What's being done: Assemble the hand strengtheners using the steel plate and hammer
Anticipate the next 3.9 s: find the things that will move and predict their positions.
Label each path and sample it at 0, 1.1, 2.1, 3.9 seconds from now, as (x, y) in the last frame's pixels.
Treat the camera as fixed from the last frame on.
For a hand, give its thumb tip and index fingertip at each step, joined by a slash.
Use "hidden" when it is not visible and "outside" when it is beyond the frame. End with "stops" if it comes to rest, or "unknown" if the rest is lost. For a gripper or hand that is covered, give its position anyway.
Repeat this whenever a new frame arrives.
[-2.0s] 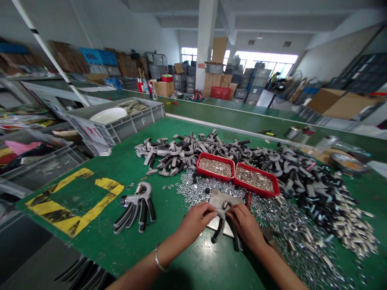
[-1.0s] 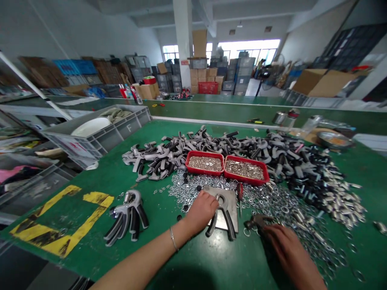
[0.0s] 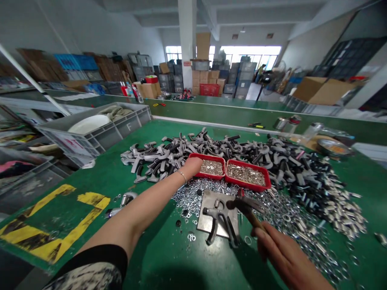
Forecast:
wooden-handled claw hammer: (250, 215) (266, 237) (262, 224) (306, 289)
gray and black hand strengthener: (220, 217) (220, 217) (221, 218) (130, 217)
left hand: (204, 168)/(202, 163) (216, 198)/(215, 200) (212, 200)/(213, 198) (107, 222)/(114, 212)
right hand: (255, 232)/(255, 245) (261, 247)/(258, 255) (257, 232)/(255, 243) (142, 230)/(145, 218)

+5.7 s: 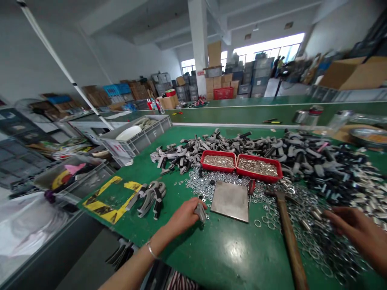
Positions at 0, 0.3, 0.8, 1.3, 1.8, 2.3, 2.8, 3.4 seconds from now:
gray and black T-shaped strengthener handle: (201, 212) (204, 216) (221, 237) (229, 249) (221, 239) (225, 240) (214, 233) (231, 206)
steel coil spring: (318, 214) (263, 222) (241, 247) (250, 261) (255, 241) (241, 244) (215, 208) (228, 194)
left hand: (199, 216)/(207, 208) (199, 219)/(206, 216) (237, 242)/(235, 237) (247, 258)/(244, 253) (229, 256)/(230, 229) (232, 246)/(229, 229) (221, 215)/(224, 220) (233, 195)/(233, 197)
right hand: (324, 212)/(328, 213) (265, 217)/(264, 217) (247, 243)/(247, 244) (255, 258)/(254, 259) (255, 243)/(254, 237) (238, 241)/(240, 236) (268, 229)/(268, 234) (239, 199)/(233, 204)

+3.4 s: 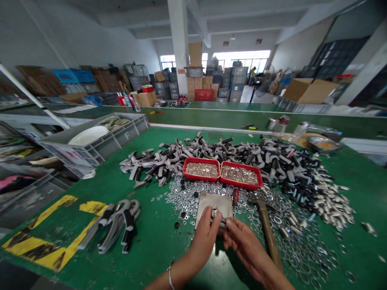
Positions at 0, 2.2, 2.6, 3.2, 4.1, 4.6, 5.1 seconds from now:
gray and black T-shaped strengthener handle: (218, 228) hidden (210, 231) (217, 241) (218, 244) (211, 211) (208, 211)
steel coil spring: (214, 213) hidden (202, 215) (211, 229) (214, 232) (220, 207) (220, 208)
right hand: (226, 220)/(220, 224) (83, 198)/(79, 191) unknown

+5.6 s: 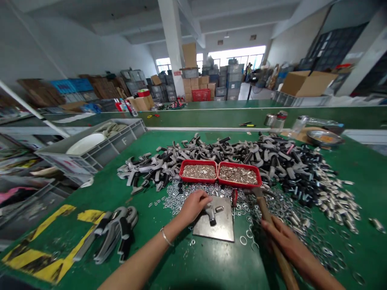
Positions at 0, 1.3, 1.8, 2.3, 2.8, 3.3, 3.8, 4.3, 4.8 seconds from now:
wooden-handled claw hammer: (267, 219) (257, 216) (268, 233) stops
gray and black T-shaped strengthener handle: (209, 213) (206, 212) (218, 209) (231, 206) (218, 254) (220, 258) (227, 278) (213, 229) (213, 229)
gray and black hooked strengthener handle: hidden hidden hidden (238, 151) (205, 236) (210, 236) (220, 262) (204, 220) (204, 220)
steel coil spring: (219, 209) (218, 209) (229, 206) (242, 203) (220, 224) (221, 233) (232, 259) (217, 212) (217, 212)
left hand: (211, 199)/(210, 203) (208, 184)/(206, 170) (239, 156)/(240, 156) (240, 162)/(236, 146) (203, 225)/(206, 233) (210, 241)/(211, 240) (224, 286)/(220, 251) (220, 207)/(214, 203) (231, 174)/(231, 177)
right hand: (262, 220)/(259, 223) (254, 219)/(252, 218) unknown

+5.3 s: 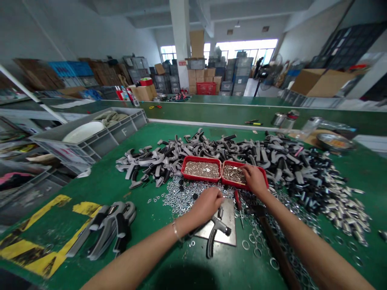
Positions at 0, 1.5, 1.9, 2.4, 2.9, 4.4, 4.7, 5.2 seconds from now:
wooden-handled claw hammer: (273, 243) (266, 228) (246, 214) (277, 217) (290, 235) stops
gray and black hooked strengthener handle: (206, 223) (211, 213) (212, 213) (227, 229) (229, 230) (228, 227) stops
red-handled screwdriver: (239, 203) (239, 203) (239, 203) (239, 203) (244, 193) (249, 204) stops
left hand: (224, 195)/(223, 197) (223, 239)/(219, 222) (220, 235)/(219, 221) (211, 220)/(207, 200) (218, 232)/(216, 216) (199, 171)/(201, 172) (193, 167)/(195, 169) (196, 167)/(197, 169)
right hand: (244, 169)/(240, 168) (264, 229)/(271, 233) (248, 223)/(246, 218) (275, 214)/(275, 219) (239, 197)/(243, 198) (243, 189)/(244, 188) (214, 171)/(216, 173) (210, 170)/(212, 165)

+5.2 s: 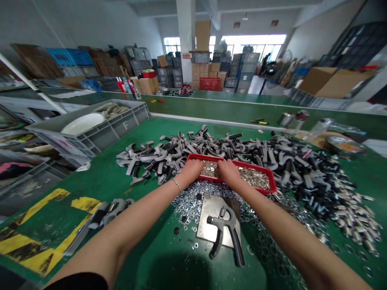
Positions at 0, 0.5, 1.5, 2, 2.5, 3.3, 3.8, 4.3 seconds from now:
wooden-handled claw hammer: (303, 245) (303, 245) (303, 245) (298, 234) hidden hidden (274, 247) (273, 246)
gray and black T-shaped strengthener handle: (218, 230) (219, 230) (217, 240) (219, 231) stops
left hand: (200, 166)/(201, 168) (198, 207)/(200, 206) (225, 221)/(223, 223) (214, 189)/(216, 188) (201, 167)/(202, 168) (215, 189)/(217, 190) (224, 205)/(226, 206) (225, 205)/(223, 209)
right hand: (215, 170)/(217, 165) (234, 214)/(235, 219) (254, 236)/(247, 224) (304, 252)/(306, 251) unknown

